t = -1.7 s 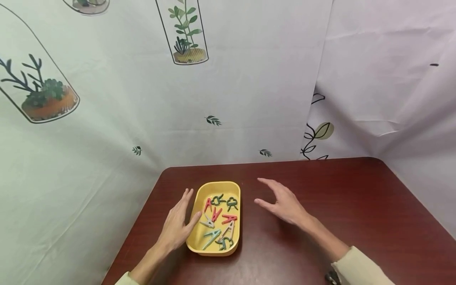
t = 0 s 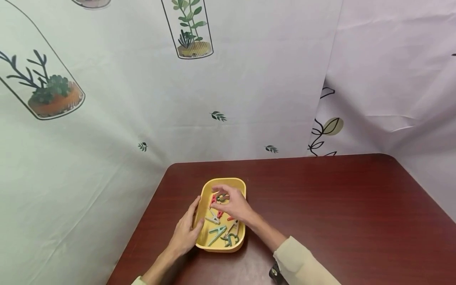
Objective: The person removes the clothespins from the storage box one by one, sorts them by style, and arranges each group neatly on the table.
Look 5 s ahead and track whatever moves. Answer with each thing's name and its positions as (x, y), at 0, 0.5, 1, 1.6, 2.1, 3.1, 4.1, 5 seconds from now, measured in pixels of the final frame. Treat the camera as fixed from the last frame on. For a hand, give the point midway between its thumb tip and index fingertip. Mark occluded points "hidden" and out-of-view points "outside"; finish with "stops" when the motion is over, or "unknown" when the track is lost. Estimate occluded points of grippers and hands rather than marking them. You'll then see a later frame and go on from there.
white clothespin: (213, 219) (213, 219) (213, 219) (213, 219) (211, 221) (209, 214) (208, 205) (211, 194)
right hand: (208, 199) (205, 208) (205, 211) (206, 217) (204, 220) (205, 217) (203, 208) (206, 195)

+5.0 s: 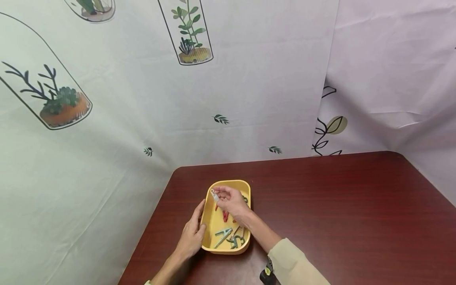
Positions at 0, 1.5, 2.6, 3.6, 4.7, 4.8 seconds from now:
white clothespin: (215, 196) (246, 186) (280, 190) (291, 204) (297, 221) (297, 223)
right hand: (211, 198) (244, 188) (281, 190) (297, 202) (296, 213) (295, 214)

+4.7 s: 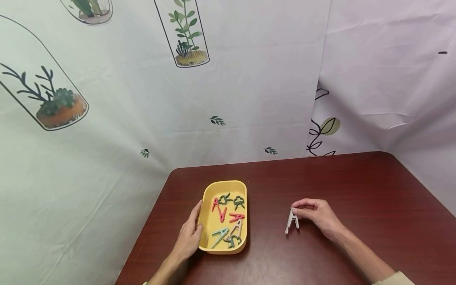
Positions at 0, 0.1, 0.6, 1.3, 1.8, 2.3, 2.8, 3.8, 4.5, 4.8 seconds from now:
right hand: (291, 213) (291, 213) (288, 217) (288, 218) (288, 215) (287, 216) (283, 198) (247, 182) (222, 188) (215, 197)

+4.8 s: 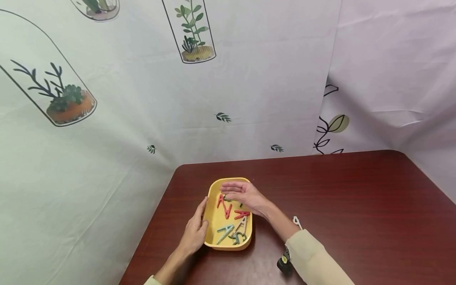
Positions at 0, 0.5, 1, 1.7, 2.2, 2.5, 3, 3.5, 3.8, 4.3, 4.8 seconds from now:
mint green clothespin: (226, 232) (226, 232) (226, 232) (219, 230) (218, 226) (216, 220) (215, 214) (214, 203) (214, 197) (214, 192) (218, 185)
right hand: (220, 193) (216, 212) (218, 230) (217, 231) (217, 227) (215, 222) (213, 212) (212, 200) (215, 193) (217, 188) (222, 183)

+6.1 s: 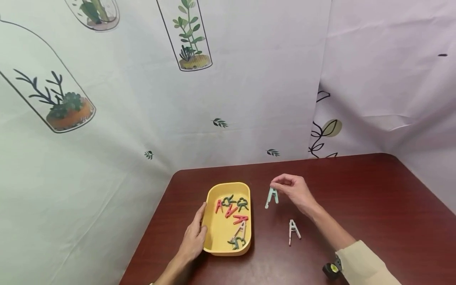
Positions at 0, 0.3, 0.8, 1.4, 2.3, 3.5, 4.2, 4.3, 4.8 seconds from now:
mint green clothespin: (272, 197) (290, 208) (307, 224) (309, 229) stops
right hand: (270, 186) (285, 197) (299, 215) (302, 220) (305, 224) (260, 199) (234, 219) (232, 218) (223, 213)

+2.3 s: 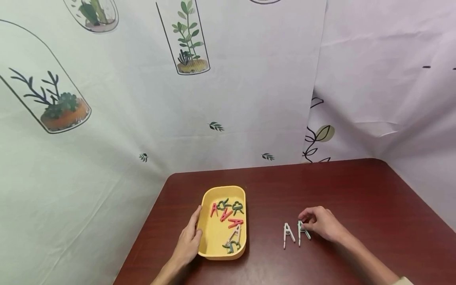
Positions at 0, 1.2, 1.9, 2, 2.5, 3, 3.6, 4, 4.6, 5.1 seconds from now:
pale pink clothespin: (236, 234) (236, 234) (236, 234) (236, 234) (236, 234) (231, 233) (226, 233) (216, 235) (212, 237) (211, 236)
right hand: (299, 227) (255, 203) (229, 222) (228, 221) (219, 217) (225, 221) (225, 227) (214, 227) (207, 234) (205, 236)

